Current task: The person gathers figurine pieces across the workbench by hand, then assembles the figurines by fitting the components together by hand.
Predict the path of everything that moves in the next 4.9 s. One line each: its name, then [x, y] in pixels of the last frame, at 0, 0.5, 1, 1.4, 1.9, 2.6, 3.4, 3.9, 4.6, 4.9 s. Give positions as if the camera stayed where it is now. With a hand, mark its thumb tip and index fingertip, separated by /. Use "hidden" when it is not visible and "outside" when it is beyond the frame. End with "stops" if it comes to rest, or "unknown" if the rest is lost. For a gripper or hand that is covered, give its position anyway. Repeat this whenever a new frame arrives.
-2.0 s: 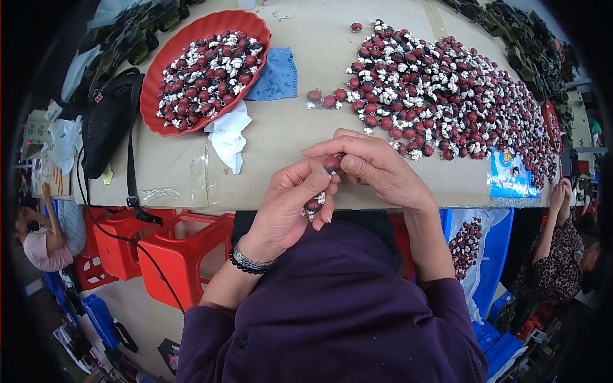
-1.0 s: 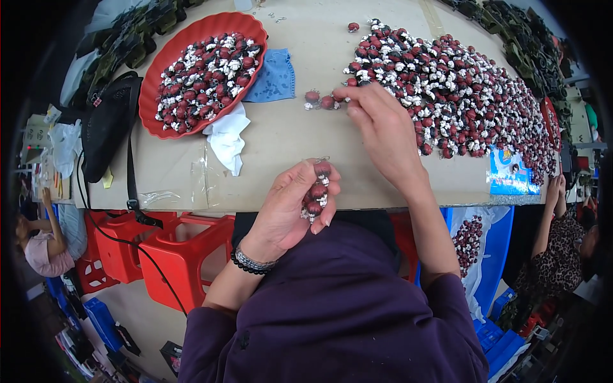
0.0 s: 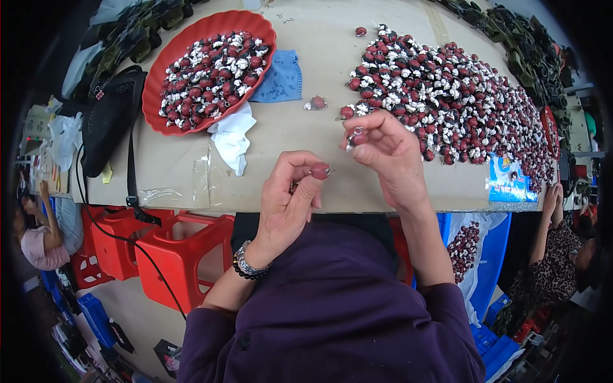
bunch of red and white figurines: [305, 184] [313, 200] [310, 189] [305, 185] [310, 189] [199, 72] hidden hidden hidden hidden
red and white figurine: [357, 138] [347, 167] [336, 176] [327, 180] [332, 175] hidden hidden hidden hidden hidden
red and white figurine: [316, 103] [316, 103] [316, 103] [316, 103] [316, 103] [309, 106] [329, 173] [325, 170] [309, 173] [310, 171]
red and white figurine: [347, 112] [347, 112] [347, 112] [347, 112] [347, 112] [347, 112] [347, 112] [347, 112] [349, 120] [341, 167]
left hand: [318, 175]/[318, 163] [311, 169]/[320, 177] [327, 175]/[331, 169] [332, 186]/[328, 164] [325, 180]/[336, 157] [210, 75]/[199, 52] [317, 169]/[334, 158] [311, 163]/[328, 159] [291, 155]/[323, 159] [315, 161]/[329, 154]
right hand: [351, 151]/[348, 126] [341, 177]/[346, 151] [339, 183]/[340, 165] [341, 182]/[338, 166] [340, 182]/[346, 179] [330, 119]/[311, 97] [338, 167]/[330, 141] [365, 134]/[359, 115] [345, 131]/[349, 115] [335, 179]/[345, 154]

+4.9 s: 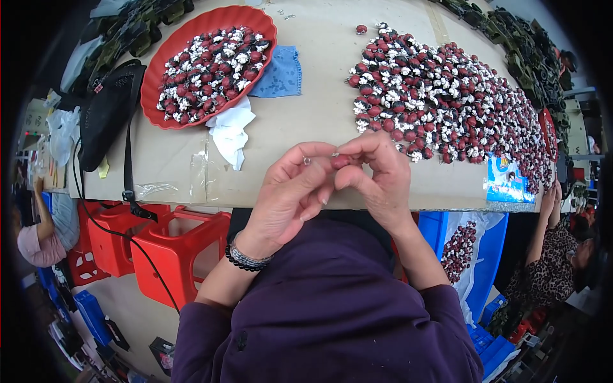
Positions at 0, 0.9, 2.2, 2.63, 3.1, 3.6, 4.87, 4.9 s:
red and white figurine: [308, 165] hidden hidden hidden [317, 196] [317, 194] hidden hidden
red and white figurine: [340, 162] [319, 167] hidden hidden hidden hidden hidden hidden
red and white figurine: [362, 124] [362, 124] [340, 167] [333, 168] [328, 170] [323, 167] hidden hidden
red and white figurine: hidden hidden [374, 124] [374, 124] [374, 124] [373, 127] [339, 168] [339, 168]
left hand: [314, 155]/[328, 149] [303, 158]/[328, 150] [324, 166]/[331, 159] [321, 166]/[333, 164] [313, 161]/[336, 161] [307, 160]/[332, 159] [326, 165]/[338, 166] [326, 165]/[339, 166]
right hand: [333, 174]/[344, 149] [365, 138]/[364, 120] [333, 178]/[340, 153] [324, 188]/[333, 155] [349, 170]/[362, 135] [368, 137]/[379, 122] [338, 179]/[338, 153] [337, 180]/[338, 154]

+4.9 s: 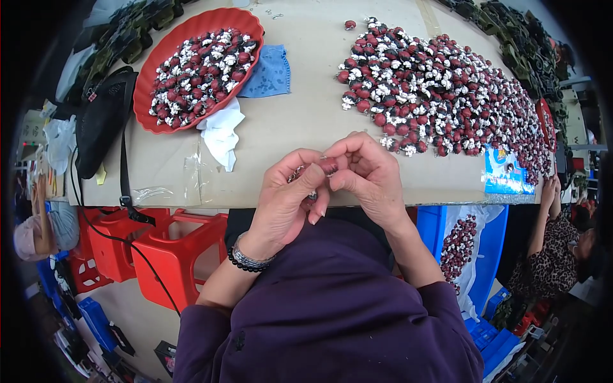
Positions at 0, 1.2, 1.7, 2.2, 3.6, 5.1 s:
red and white figurine: [329, 166] [291, 183] hidden hidden hidden hidden
red and white figurine: [348, 99] [343, 123] [327, 165] [323, 168] hidden hidden
red and white figurine: hidden hidden hidden hidden [353, 140] [316, 164]
left hand: [316, 164]/[331, 164] [301, 153]/[319, 149] [311, 158]/[330, 166] [305, 159]/[328, 166] [325, 142]/[325, 126] [305, 154]/[330, 156]
right hand: [328, 178]/[328, 152] [348, 132]/[347, 112] [331, 173]/[320, 150] [326, 177]/[324, 153] [357, 143]/[354, 126] [380, 113]/[373, 101]

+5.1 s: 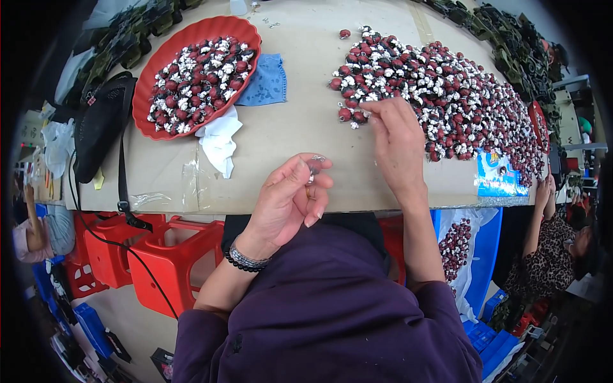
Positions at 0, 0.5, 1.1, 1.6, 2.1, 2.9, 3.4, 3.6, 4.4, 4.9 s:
red and white figurine: [312, 169] [309, 163] [309, 178] [310, 191] [305, 191] hidden hidden hidden hidden hidden
red and white figurine: [345, 114] [345, 118] [325, 161] [316, 165] hidden hidden hidden hidden hidden hidden
red and white figurine: [358, 118] [358, 118] [358, 118] [360, 118] [351, 134] [331, 177] [323, 167] [312, 176] hidden hidden
red and white figurine: hidden hidden hidden hidden hidden hidden hidden [401, 148] [348, 174] [342, 175]
left hand: [302, 160]/[326, 162] [295, 155]/[323, 151] [316, 162]/[324, 155] [301, 156]/[326, 157] [301, 156]/[321, 162] [324, 171]/[340, 161] [311, 162]/[334, 163] [299, 164]/[326, 168] [328, 166]/[341, 174] [329, 168]/[346, 179]
right hand: [374, 119]/[367, 108] [349, 125]/[349, 112] [325, 167]/[333, 149] [373, 129]/[368, 114] [358, 140]/[353, 124] [337, 177]/[330, 159] [367, 162]/[363, 143] [408, 146]/[409, 133] [350, 174]/[346, 159] [347, 176]/[338, 163]

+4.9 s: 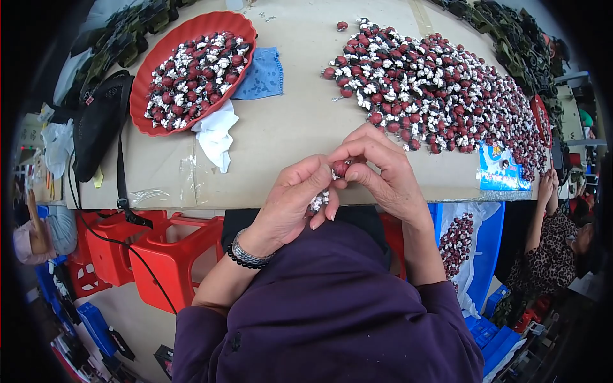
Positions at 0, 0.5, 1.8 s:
red and white figurine: [339, 169] [311, 182] [283, 146]
left hand: [325, 162]/[343, 172] [300, 165]/[320, 185] [272, 132]/[293, 148]
right hand: [344, 170]/[335, 156] [370, 142]/[376, 121] [317, 160]/[322, 143]

